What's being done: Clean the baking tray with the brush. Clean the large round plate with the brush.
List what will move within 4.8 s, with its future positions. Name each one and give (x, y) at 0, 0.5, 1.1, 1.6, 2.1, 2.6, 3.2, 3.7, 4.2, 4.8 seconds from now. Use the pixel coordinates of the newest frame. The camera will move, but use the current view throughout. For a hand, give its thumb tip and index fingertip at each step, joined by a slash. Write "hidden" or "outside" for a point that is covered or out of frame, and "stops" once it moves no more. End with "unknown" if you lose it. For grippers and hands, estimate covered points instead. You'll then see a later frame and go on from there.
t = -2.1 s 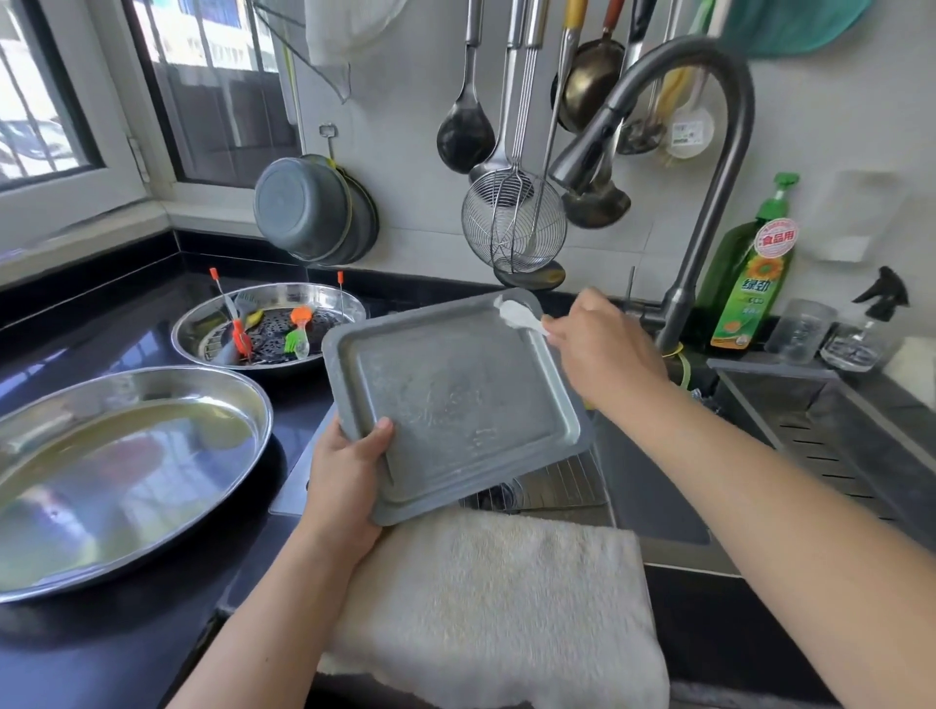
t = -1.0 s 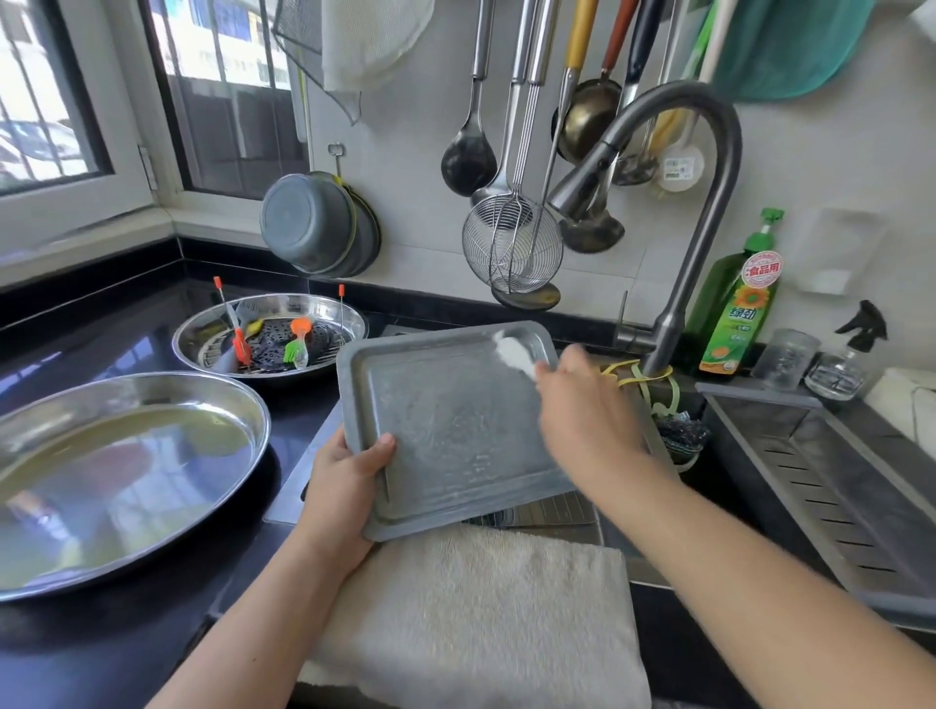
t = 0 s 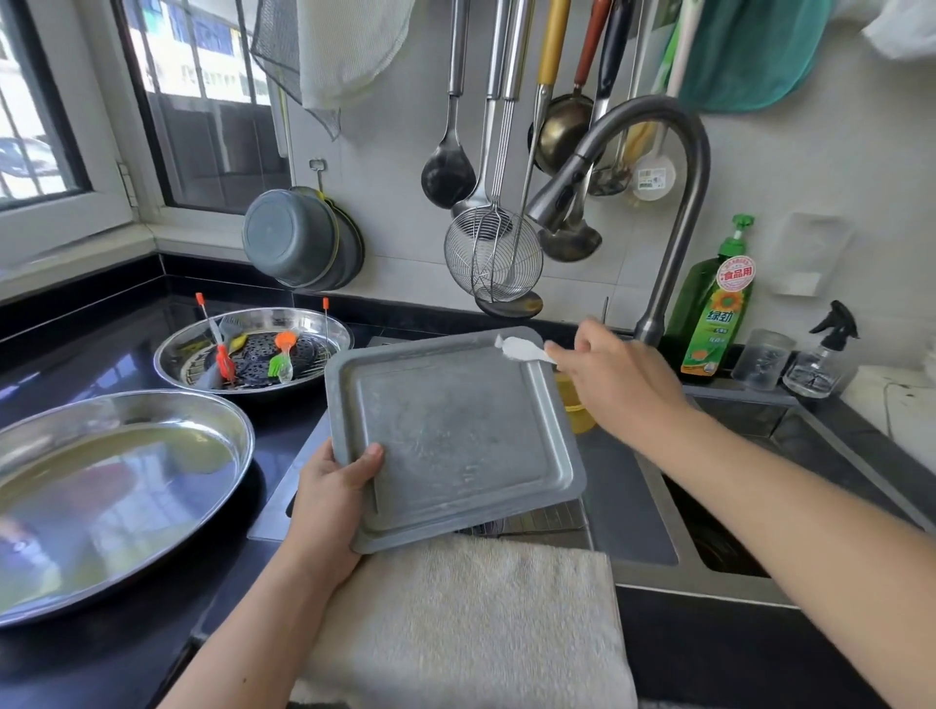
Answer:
gray rectangular baking tray: (450, 437) (455, 442) (441, 432) (494, 476) (488, 504) stops
small white scrub brush: (529, 351) (557, 353) (485, 476) (546, 422) (530, 427) (336, 399) (431, 402) (583, 359) (591, 305) (603, 330)
large round steel plate: (105, 500) (105, 500) (105, 500) (105, 500) (105, 500) (105, 500) (94, 476) (337, 398) (433, 432) (457, 426)
left hand: (381, 451)/(386, 427) (379, 455)/(386, 430) (374, 440)/(383, 422) (435, 455)/(422, 456) (440, 438)/(440, 434) (26, 612)/(75, 640) outside (242, 408)/(248, 400) (412, 364)/(452, 344) (474, 344)/(494, 343)
right hand: (562, 345)/(579, 361) (584, 352)/(617, 364) (514, 475)/(499, 467) (563, 438)/(549, 433) (547, 450)/(540, 452) (359, 431)/(350, 437) (456, 436)/(455, 452) (602, 386)/(590, 391) (590, 335)/(591, 338) (602, 367)/(609, 342)

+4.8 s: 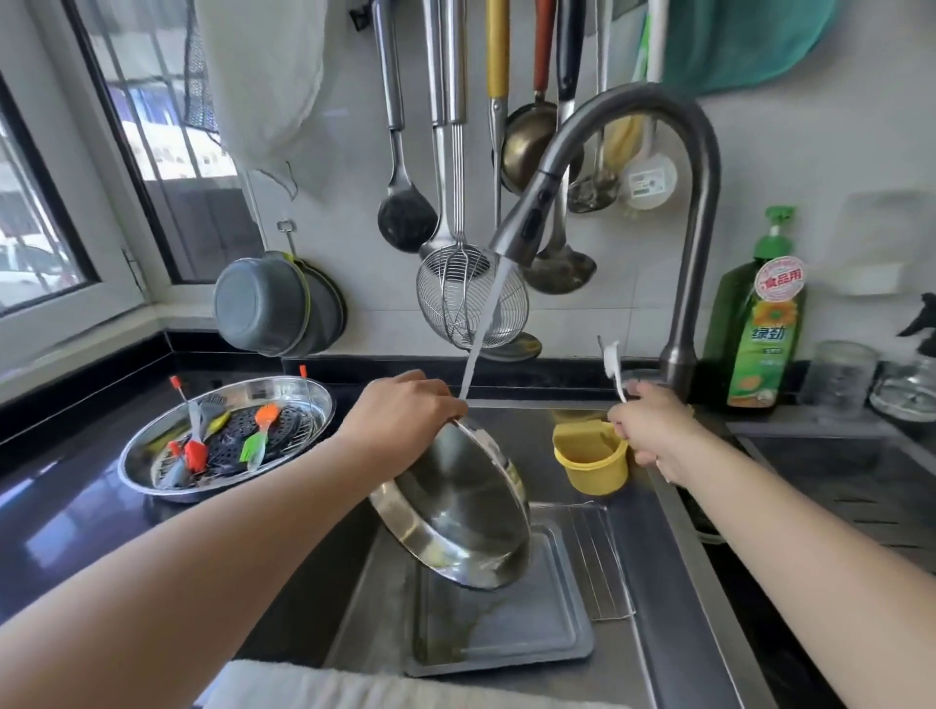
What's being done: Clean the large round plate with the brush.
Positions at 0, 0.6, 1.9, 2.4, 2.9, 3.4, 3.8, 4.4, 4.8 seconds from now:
small white scrub brush: (614, 368) (604, 362) (588, 358) (462, 430) (462, 420) (439, 417) (429, 446) (421, 476) (412, 507)
large round steel plate: (453, 500) (462, 470) (423, 510) (403, 495) (458, 504) (457, 496) (444, 497) (445, 533) (440, 519)
thin metal faucet lever: (604, 354) hidden (620, 337) (614, 350) stops
left hand: (449, 410)/(475, 405) (428, 391)/(450, 372) (399, 430)/(411, 414) (383, 448)/(373, 408) (411, 480)/(410, 436) (414, 476)/(404, 428) (420, 504)/(411, 435) (415, 532)/(443, 494) (433, 548)/(445, 520)
right hand: (617, 416)/(625, 381) (609, 407)/(613, 377) (636, 371)/(635, 363) (497, 451)/(468, 402) (519, 439)/(473, 394) (487, 443)/(444, 398) (488, 473)/(440, 429) (473, 495)/(439, 446) (466, 530)/(426, 478)

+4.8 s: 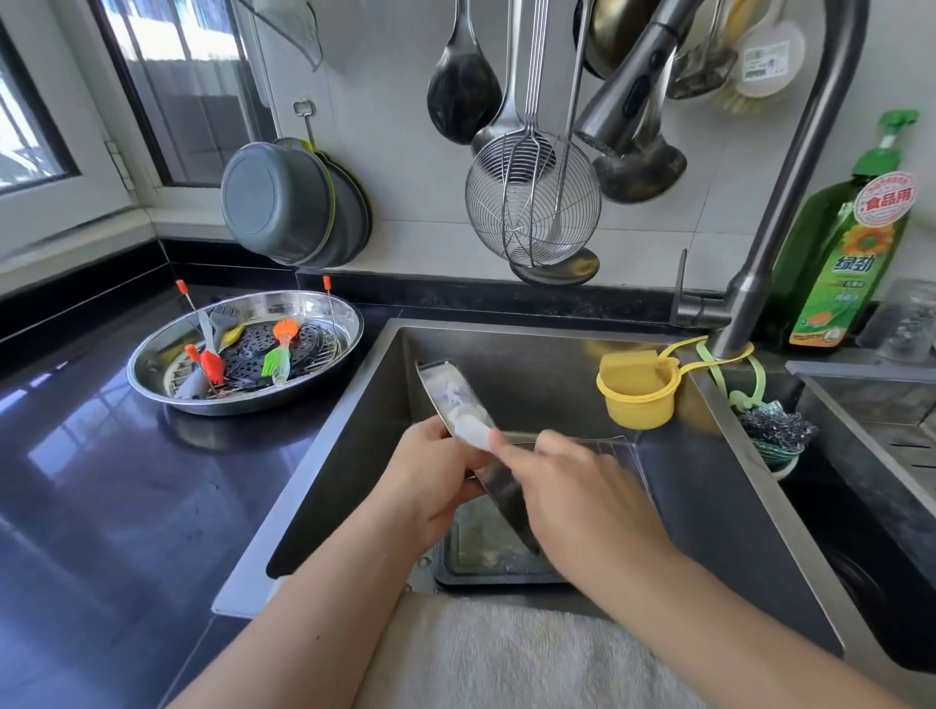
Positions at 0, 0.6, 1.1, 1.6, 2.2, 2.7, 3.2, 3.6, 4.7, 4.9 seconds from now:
small white scrub brush: (474, 427) (512, 395) (489, 423) (504, 434) (557, 416) (533, 419) (591, 381) (568, 383) (547, 437) (527, 409)
large round steel plate: (480, 446) (479, 425) (478, 419) (483, 419) (489, 405) (492, 407) (487, 381) (495, 393) (463, 473) (473, 434)
left hand: (489, 472)/(501, 444) (447, 409)/(466, 408) (450, 407)/(475, 405) (436, 411)/(449, 400) (428, 403)/(447, 391) (433, 406)/(449, 391) (414, 398)/(431, 383) (425, 404)/(443, 390) (479, 415)/(483, 429) (425, 367)/(437, 360)
right hand: (534, 453)/(489, 397) (558, 427)/(519, 384) (551, 453)/(503, 417) (566, 466)/(518, 432) (612, 454)/(576, 416) (577, 456)/(549, 421) (621, 425)/(607, 378) (598, 432)/(583, 383) (577, 459)/(548, 426) (568, 453)/(545, 390)

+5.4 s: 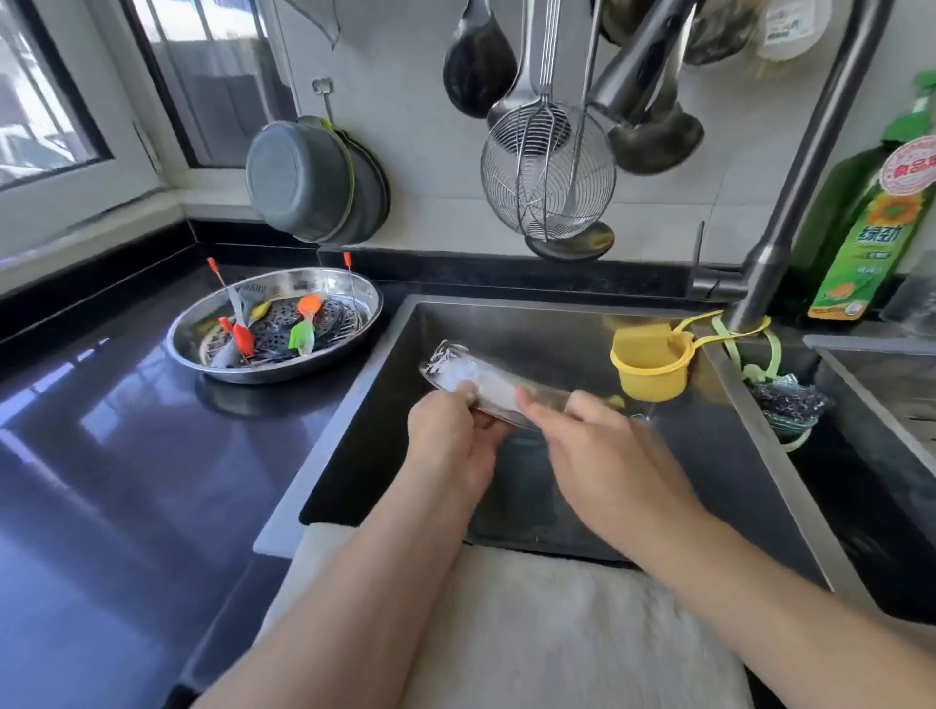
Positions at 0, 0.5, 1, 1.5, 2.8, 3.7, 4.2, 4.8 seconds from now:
small white scrub brush: (502, 390) (517, 435) (578, 421) (555, 441) (558, 380) (576, 403) (564, 416) (605, 415)
large round steel plate: (494, 392) (516, 442) (480, 439) (474, 474) (517, 386) (534, 408) (520, 410) (530, 406)
left hand: (475, 400)/(491, 383) (474, 452)/(476, 451) (474, 449)/(486, 444) (483, 442)/(493, 436) (500, 377)/(514, 368) (518, 412)/(525, 397) (524, 420)/(531, 403) (505, 395)/(532, 395)
right hand: (553, 432)/(510, 382) (567, 504)/(535, 417) (618, 475)/(578, 395) (599, 480)/(557, 422) (591, 420)/(575, 370) (603, 443)/(577, 393) (600, 453)/(571, 410) (638, 456)/(608, 406)

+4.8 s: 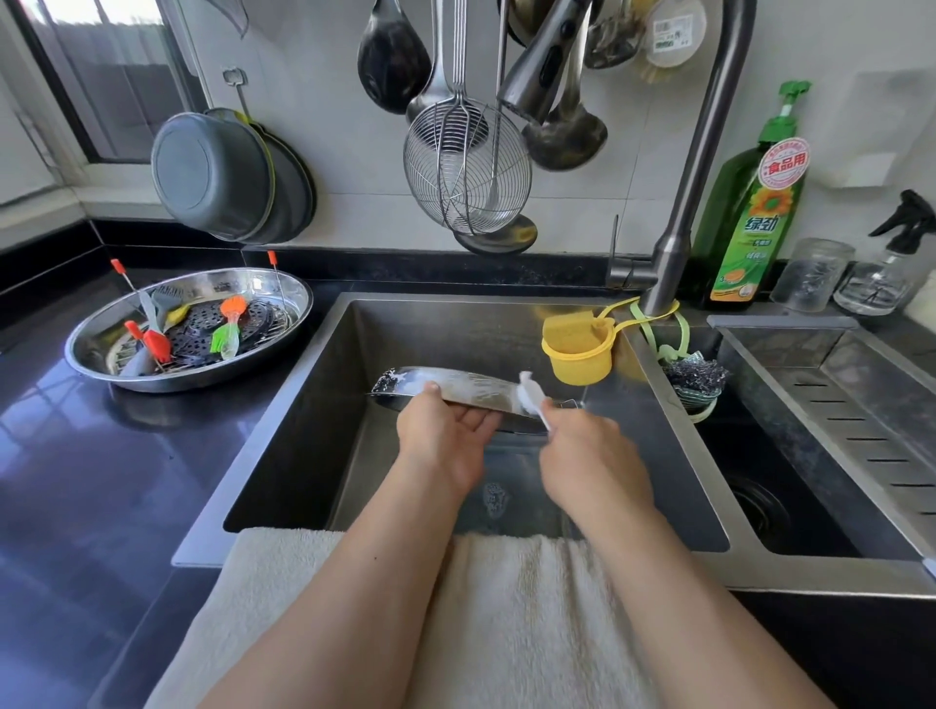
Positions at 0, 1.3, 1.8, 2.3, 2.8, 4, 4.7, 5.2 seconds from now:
small white scrub brush: (534, 398) (404, 373) (418, 383) (444, 391) (460, 396) (468, 377) (462, 380) (459, 386)
large round steel plate: (465, 395) (489, 412) (440, 387) (447, 395) (440, 394) (473, 390) (470, 385) (462, 388)
left hand: (439, 385)/(467, 384) (477, 421)/(477, 389) (462, 415)/(471, 392) (431, 412)/(445, 386) (420, 392)/(438, 379) (412, 356)/(484, 380) (410, 348)/(474, 368) (397, 354)/(460, 376)
right hand: (564, 433)/(536, 389) (439, 371)/(434, 360) (456, 378)/(423, 371) (493, 400)/(451, 380) (497, 407)/(465, 386) (512, 391)/(474, 368) (504, 396)/(465, 375) (495, 392)/(464, 379)

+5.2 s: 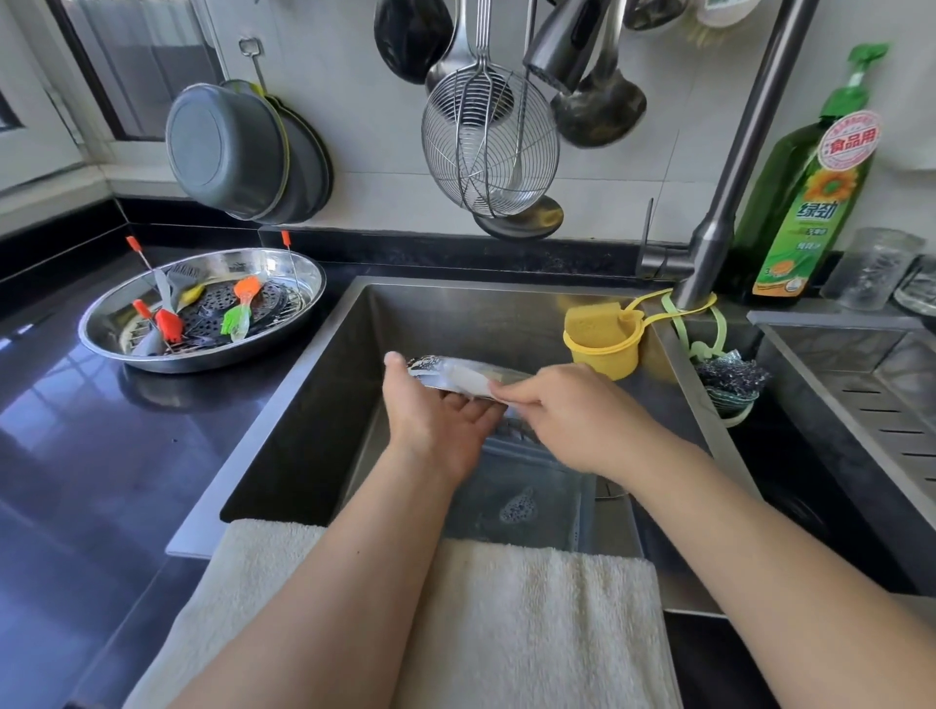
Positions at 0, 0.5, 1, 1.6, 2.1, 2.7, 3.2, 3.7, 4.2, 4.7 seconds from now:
small white scrub brush: (471, 380) (497, 374) (506, 392) (514, 393) (513, 382) (497, 374) (497, 372) (507, 391) (516, 378) (543, 410)
large round steel plate: (475, 382) (507, 390) (528, 424) (530, 422) (543, 427) (518, 413) (510, 410) (504, 408) (513, 413) (499, 402)
left hand: (407, 343)/(474, 369) (431, 342)/(505, 383) (432, 344)/(504, 383) (438, 344)/(495, 373) (447, 341)/(502, 367) (442, 345)/(507, 372) (440, 342)/(500, 372) (441, 346)/(498, 379) (434, 346)/(479, 353) (413, 343)/(467, 362)
right hand: (510, 387)/(477, 373) (536, 387)/(501, 367) (548, 391)/(511, 383) (557, 393)/(519, 380) (558, 398)/(519, 367) (541, 391)/(499, 363) (539, 380)/(501, 357) (553, 399)/(514, 367) (558, 384)/(525, 356) (593, 421)/(556, 395)

